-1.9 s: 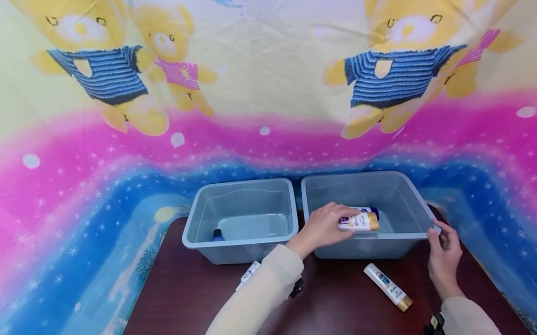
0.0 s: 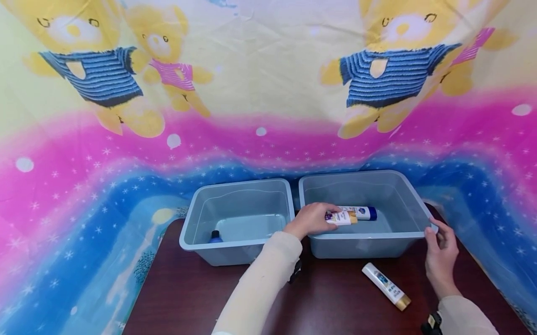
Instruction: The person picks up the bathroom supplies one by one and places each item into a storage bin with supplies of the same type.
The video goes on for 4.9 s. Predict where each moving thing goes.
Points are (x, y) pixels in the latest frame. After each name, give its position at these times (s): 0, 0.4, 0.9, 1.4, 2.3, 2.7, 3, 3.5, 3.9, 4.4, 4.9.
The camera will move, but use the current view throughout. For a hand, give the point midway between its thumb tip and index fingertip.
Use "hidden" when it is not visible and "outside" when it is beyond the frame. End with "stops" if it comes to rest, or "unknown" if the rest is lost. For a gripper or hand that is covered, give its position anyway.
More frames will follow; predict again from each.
white tube with purple label and gold cap: (341, 218) (342, 219) (346, 232) stops
left hand: (344, 220) (344, 222) (343, 218) (350, 217) (361, 225) (368, 231) (375, 240) (386, 256) (389, 271) (390, 283) (395, 292)

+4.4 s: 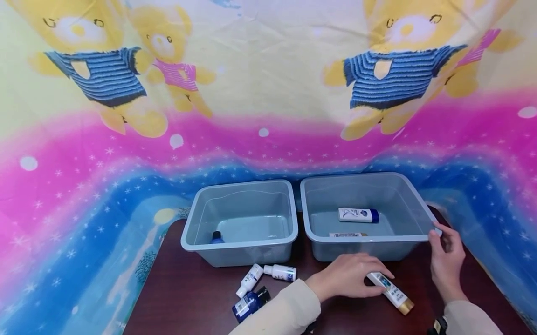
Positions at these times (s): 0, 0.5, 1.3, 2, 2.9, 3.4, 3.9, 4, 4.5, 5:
left hand: (393, 286) (398, 296) (396, 291) (397, 291) (394, 295) (390, 294) (391, 296) (392, 297) (393, 294) (391, 291)

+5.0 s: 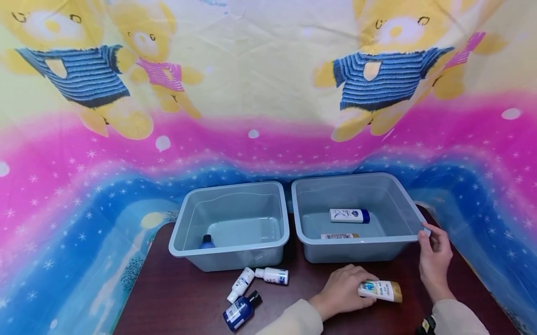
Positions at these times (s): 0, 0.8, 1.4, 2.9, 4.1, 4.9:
white tube with teal label and gold cap: (379, 290) (380, 285) (380, 282) (385, 259) (368, 230) (362, 223)
left hand: (382, 292) (382, 287) (382, 285) (386, 260) (369, 232) (363, 226)

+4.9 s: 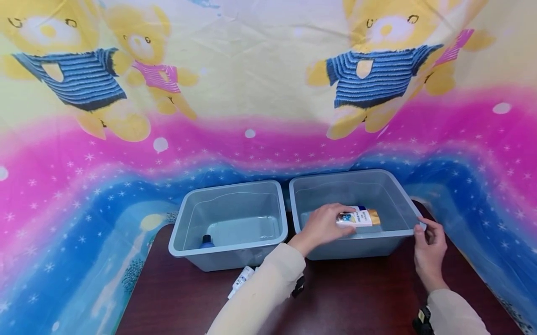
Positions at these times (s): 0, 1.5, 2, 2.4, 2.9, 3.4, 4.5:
white tube with teal label and gold cap: (358, 219) (349, 218) (349, 222) (339, 230) stops
left hand: (360, 221) (350, 221) (350, 223) (348, 220) (349, 218) (351, 216) (354, 222)

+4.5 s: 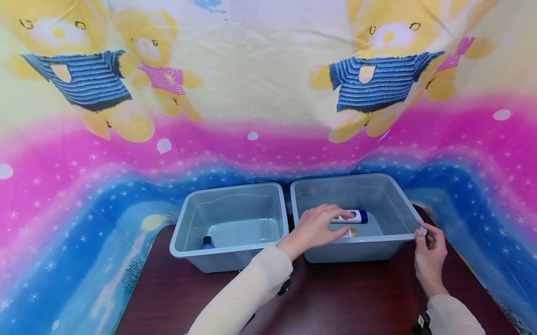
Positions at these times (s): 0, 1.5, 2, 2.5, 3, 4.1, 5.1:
left hand: (355, 225) (316, 249) (301, 257) (289, 264) (278, 271) (254, 282) (247, 287)
right hand: (422, 226) (432, 233) (427, 245) (414, 254) (384, 256) (311, 258) (283, 238)

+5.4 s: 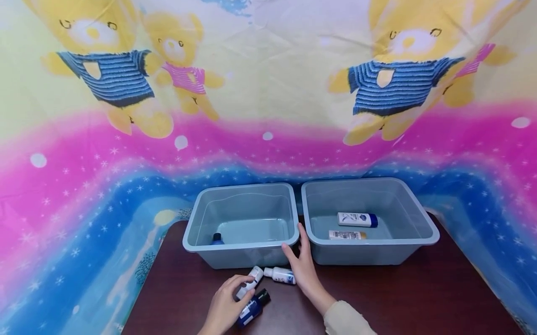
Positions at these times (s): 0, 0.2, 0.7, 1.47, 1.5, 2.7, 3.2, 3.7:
left hand: (256, 286) (258, 286) (258, 288) (256, 296) (256, 297) (260, 306) stops

